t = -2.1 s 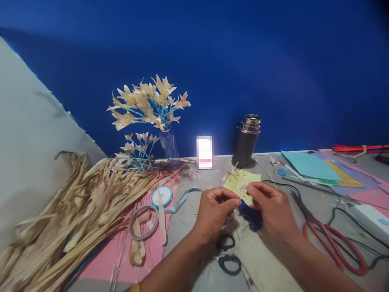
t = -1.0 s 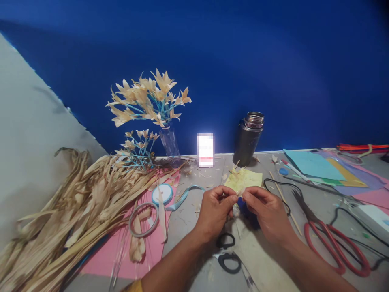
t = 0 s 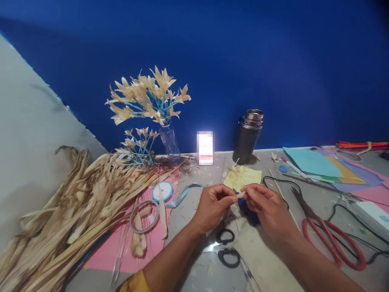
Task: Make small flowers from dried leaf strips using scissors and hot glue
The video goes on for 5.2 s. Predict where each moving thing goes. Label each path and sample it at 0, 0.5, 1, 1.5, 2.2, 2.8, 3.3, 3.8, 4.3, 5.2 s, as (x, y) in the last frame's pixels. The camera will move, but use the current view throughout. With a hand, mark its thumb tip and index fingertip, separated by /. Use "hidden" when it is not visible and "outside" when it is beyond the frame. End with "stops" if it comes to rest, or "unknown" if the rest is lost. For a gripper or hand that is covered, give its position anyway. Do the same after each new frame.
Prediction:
blue hot glue gun: (248, 211) (248, 211) (248, 211) (248, 211) (248, 211) (248, 211) (258, 208) (293, 180) (270, 196) (273, 176)
small rolled dried leaf bud: (239, 195) (240, 197) (239, 196) (237, 195) (237, 196) (224, 187) (224, 191) (225, 190) (229, 187) (242, 194)
left hand: (241, 199)/(236, 200) (243, 200)/(238, 199) (243, 198)/(236, 199) (237, 196)/(232, 196) (237, 200)/(236, 198) (226, 186)/(224, 189) (221, 192)/(222, 195) (222, 191)/(223, 194) (235, 186)/(228, 189) (239, 195)/(241, 198)
right hand: (246, 188)/(243, 195) (243, 190)/(245, 202) (242, 191)/(244, 201) (241, 195)/(243, 200) (240, 193)/(242, 200) (272, 209)/(260, 199) (272, 216)/(259, 205) (297, 189)/(282, 192) (267, 208)/(259, 208) (262, 189)/(259, 187)

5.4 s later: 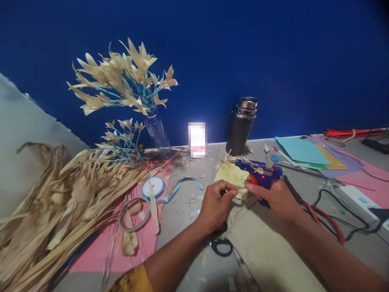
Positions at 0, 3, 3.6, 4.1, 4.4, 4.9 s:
blue hot glue gun: (261, 173) (275, 201) (275, 200) (273, 201) (272, 200) (248, 205)
small rolled dried leaf bud: (241, 191) (230, 180) (229, 180) (228, 180) (225, 176) (234, 186)
left hand: (236, 192)/(238, 196) (233, 184)/(228, 187) (232, 183)/(228, 186) (231, 182)/(226, 186) (227, 179)/(222, 183) (236, 187)/(231, 190)
right hand: (243, 183)/(248, 183) (270, 216)/(265, 211) (272, 212)/(263, 212) (264, 212)/(261, 201) (264, 209)/(262, 207) (259, 208)/(248, 194)

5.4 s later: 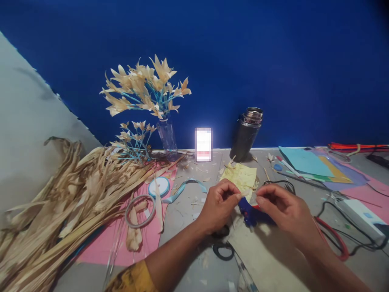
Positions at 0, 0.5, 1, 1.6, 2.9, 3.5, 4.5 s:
small rolled dried leaf bud: (244, 195) (247, 197) (247, 199) (248, 198) (237, 200) (205, 216) (159, 206)
left hand: (244, 196)/(239, 199) (245, 198)/(243, 202) (251, 200)/(244, 203) (250, 202)/(244, 203) (236, 203)/(233, 206) (204, 220)/(204, 226) (162, 208)/(159, 215)
right hand: (256, 197)/(257, 197) (251, 195)/(250, 202) (250, 194)/(249, 203) (255, 201)/(252, 201) (254, 199)/(250, 201) (204, 215)/(213, 225) (234, 215)/(232, 222)

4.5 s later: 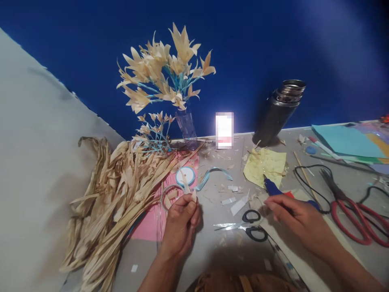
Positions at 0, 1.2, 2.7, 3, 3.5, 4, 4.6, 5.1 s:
blue hot glue gun: (277, 193) (277, 193) (277, 193) (277, 193) (277, 193) (286, 195) (288, 194) (290, 193)
small rolled dried leaf bud: (194, 196) (228, 208) (229, 209) (227, 208) (224, 204) (252, 171) (250, 173) (253, 166)
left hand: (199, 200)/(194, 204) (220, 213)/(224, 214) (226, 212)/(225, 216) (220, 207)/(224, 211) (222, 209)/(220, 212) (249, 178)/(253, 179) (249, 175)/(250, 176) (257, 167)/(250, 171)
right hand: (269, 203)/(266, 209) (239, 213)/(237, 213) (241, 207)/(242, 216) (241, 208)/(240, 213) (273, 207)/(269, 210) (298, 206)/(283, 189) unknown

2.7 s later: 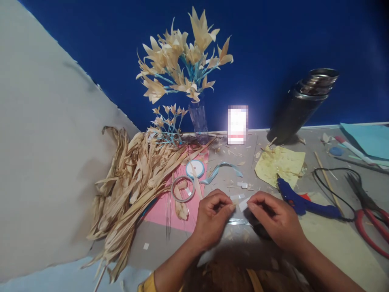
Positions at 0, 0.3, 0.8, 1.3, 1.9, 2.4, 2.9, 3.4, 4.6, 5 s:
blue hot glue gun: (299, 203) (299, 203) (299, 203) (301, 197) (304, 195) (307, 193) (305, 195) (303, 195) (303, 198) (306, 200)
small rolled dried leaf bud: (237, 204) (235, 203) (233, 199) (264, 169) (262, 171) (265, 164) (268, 167) (267, 167) (275, 167) (269, 199)
left hand: (234, 207)/(233, 211) (228, 201)/(232, 205) (230, 203)/(229, 206) (260, 176)/(265, 178) (261, 173)/(261, 174) (271, 165)/(262, 168) (275, 167)/(265, 171) (274, 169)/(264, 171) (278, 169)/(271, 171) (265, 199)/(270, 207)
right hand: (250, 204)/(250, 212) (250, 204)/(249, 210) (285, 207)/(281, 209) (314, 211)/(298, 190) unknown

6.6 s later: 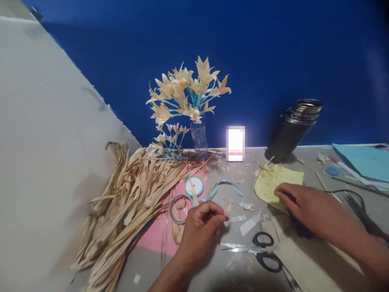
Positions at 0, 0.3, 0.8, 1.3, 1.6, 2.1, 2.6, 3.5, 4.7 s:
small rolled dried leaf bud: (227, 219) (237, 217) (225, 206) (242, 209) (244, 207) (245, 205) (236, 199) (237, 200) (233, 199)
small dried leaf petal: (257, 173) (257, 173) (256, 167) (253, 214) (255, 217) (252, 208) (247, 206) (247, 209) (246, 210)
left hand: (225, 215)/(224, 218) (235, 222)/(232, 225) (226, 210)/(221, 213) (253, 214)/(241, 214) (252, 212)/(241, 213) (244, 209)/(242, 212) (243, 205)/(234, 208) (244, 205)/(234, 209) (239, 204)/(231, 207)
right hand: (277, 192)/(279, 199) (266, 168)/(263, 169) (261, 168)/(258, 167) (269, 224)/(260, 225) (270, 226)/(261, 229) (252, 211)/(251, 214) (252, 206)/(252, 214) (248, 212)/(248, 213) (249, 215)/(250, 217)

